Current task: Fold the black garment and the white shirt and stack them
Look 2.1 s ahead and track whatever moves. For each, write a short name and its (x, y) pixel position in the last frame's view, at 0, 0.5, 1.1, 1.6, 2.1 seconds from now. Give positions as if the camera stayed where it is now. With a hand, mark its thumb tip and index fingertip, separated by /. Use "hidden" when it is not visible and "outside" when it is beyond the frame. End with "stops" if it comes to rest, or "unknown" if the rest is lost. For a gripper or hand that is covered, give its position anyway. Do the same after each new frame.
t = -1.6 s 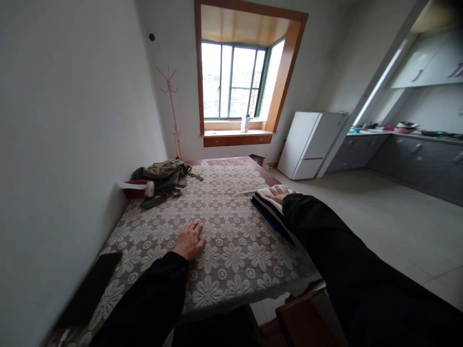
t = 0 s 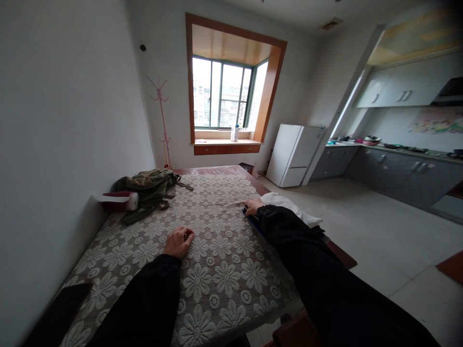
right hand: (248, 216)/(243, 209) (247, 214)/(243, 211) (226, 223)/(219, 214) (215, 232)/(212, 223) (216, 234)/(213, 225)

